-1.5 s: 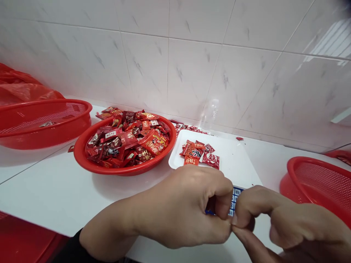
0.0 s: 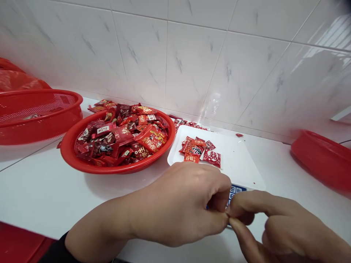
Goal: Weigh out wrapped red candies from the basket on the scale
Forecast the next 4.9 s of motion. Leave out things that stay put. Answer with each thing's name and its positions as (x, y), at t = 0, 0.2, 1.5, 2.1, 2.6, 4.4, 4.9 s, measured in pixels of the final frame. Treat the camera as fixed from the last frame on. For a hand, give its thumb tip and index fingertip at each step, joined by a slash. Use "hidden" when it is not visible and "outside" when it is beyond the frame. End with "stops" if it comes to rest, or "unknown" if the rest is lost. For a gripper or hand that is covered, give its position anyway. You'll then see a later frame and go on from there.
left hand: (221, 215)/(215, 217) (217, 210)/(211, 213) (228, 216)/(212, 218) (214, 225)/(205, 219) (242, 250)/(208, 222) outside/(211, 228) outside/(209, 226)
right hand: (238, 219)/(234, 229) (237, 211)/(236, 233) unknown

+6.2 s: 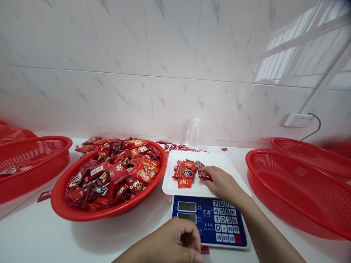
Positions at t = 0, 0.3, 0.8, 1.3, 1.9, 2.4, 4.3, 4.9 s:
red candy packet with white print: (205, 175) (261, 165) hidden hidden hidden hidden hidden hidden
orange-red candy packet with black label: (187, 171) (187, 171) (187, 171) (185, 167) (243, 149) (275, 185) hidden hidden
left hand: outside/(198, 256) (203, 260)/(200, 257) outside/(203, 259) outside/(203, 256) outside/(203, 259) outside/(206, 262) outside/(205, 261) (154, 173)/(158, 171)
right hand: (208, 179)/(201, 172) (257, 166)/(257, 160) (189, 176)/(188, 160) (184, 169)/(185, 163) (237, 152)/(239, 149) (269, 167)/(271, 165) (265, 171)/(268, 168) (231, 192)/(229, 184)

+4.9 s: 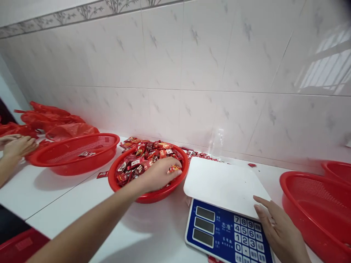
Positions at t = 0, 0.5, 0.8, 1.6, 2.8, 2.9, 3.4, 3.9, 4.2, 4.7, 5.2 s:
long dark red and white packet: hidden hidden hidden (202, 159) (208, 183) stops
red and gold candy packet: hidden hidden hidden (206, 158) (219, 171) stops
red and white floral packet: hidden hidden hidden hidden hidden hidden hidden (191, 152) (199, 161) (211, 175) (247, 224)
left hand: (180, 170)/(182, 169) (179, 164)/(178, 153) (173, 156)/(175, 156) (207, 166)/(208, 161) (211, 168)/(210, 157) (196, 153)/(196, 150) (175, 148)/(174, 146) (195, 145)/(195, 149) (205, 161)/(201, 159) (214, 184)/(217, 184) (241, 229)/(252, 219)
right hand: (256, 208)/(254, 199) (258, 210)/(253, 202) (259, 210)/(253, 203) (260, 209)/(254, 203) (260, 210)/(254, 203) (261, 210)/(255, 203) (258, 209)/(253, 203) (261, 210)/(254, 204) (261, 211)/(255, 204) (260, 212)/(255, 205) (259, 234)/(254, 229)

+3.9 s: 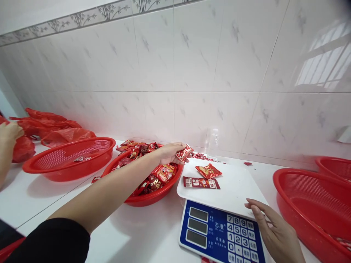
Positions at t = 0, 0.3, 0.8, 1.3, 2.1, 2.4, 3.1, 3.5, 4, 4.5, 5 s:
red and white floral packet: (184, 153) (192, 162) (204, 176) (235, 224) (237, 233) (234, 240) (227, 245) (227, 243) (228, 242) (227, 241) (228, 233)
left hand: (188, 146)/(188, 150) (198, 162)/(194, 160) (207, 185)/(209, 184) (230, 229)/(239, 218) (225, 238)/(233, 229) (224, 238)/(233, 230) (217, 225)/(218, 212) (217, 221)/(215, 209) (218, 225)/(218, 212) (219, 231)/(221, 213) (218, 224)/(220, 221)
right hand: (252, 210)/(247, 204) (252, 210)/(248, 204) (252, 212)/(247, 204) (249, 234)/(242, 229) (242, 244)/(239, 227) (242, 244)/(237, 237) (239, 244)/outside (237, 233)/(244, 258) (237, 232)/(245, 259) (237, 233)/(243, 257) (242, 244)/(237, 251)

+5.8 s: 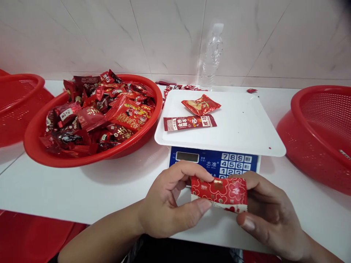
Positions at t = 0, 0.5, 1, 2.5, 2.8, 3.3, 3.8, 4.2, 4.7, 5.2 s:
red and white floral packet: (219, 194) (219, 190) (216, 187) (225, 202) (218, 202) (223, 191) (221, 195) (218, 197) (216, 207) (203, 135)
left hand: (209, 207)/(214, 184) (210, 206)/(218, 189) (210, 199)/(219, 184) (212, 185)/(211, 172) (225, 205)/(217, 187) (208, 187)/(205, 174) (210, 205)/(207, 175) (205, 204)/(202, 177) (214, 211)/(210, 169) (197, 181)/(184, 145)
right hand: (236, 221)/(233, 199) (230, 209)/(239, 190) (227, 197)/(229, 191) (246, 207)/(246, 164) (226, 199)/(228, 196) (237, 187)/(235, 180) (236, 188)/(233, 176) (234, 197)/(233, 185) (223, 195)/(227, 201) (250, 156)/(242, 133)

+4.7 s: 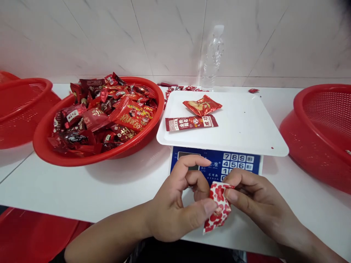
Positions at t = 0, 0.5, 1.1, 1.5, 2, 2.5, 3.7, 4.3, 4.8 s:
red and white floral packet: (218, 206) (204, 135) (204, 135) (204, 135) (204, 135) (204, 135) (204, 135) (204, 135) hidden
handful of small red candies: hidden hidden hidden hidden (127, 83) (135, 72) (189, 116) stops
left hand: (215, 209)/(211, 167) (198, 180)/(185, 145) (128, 121)/(133, 122) (140, 113)/(143, 97) (110, 88)/(123, 85) (118, 76)/(131, 67) (188, 80)/(197, 77) (157, 159)/(152, 165) (149, 169)/(151, 168)
right hand: (225, 194)/(228, 200) (251, 155)/(243, 133) (232, 171)/(223, 150) (227, 176)/(217, 156) (226, 178)/(213, 158) (224, 177)/(211, 159) (230, 180)/(214, 162) (217, 171)/(208, 164) (181, 136)/(179, 107)

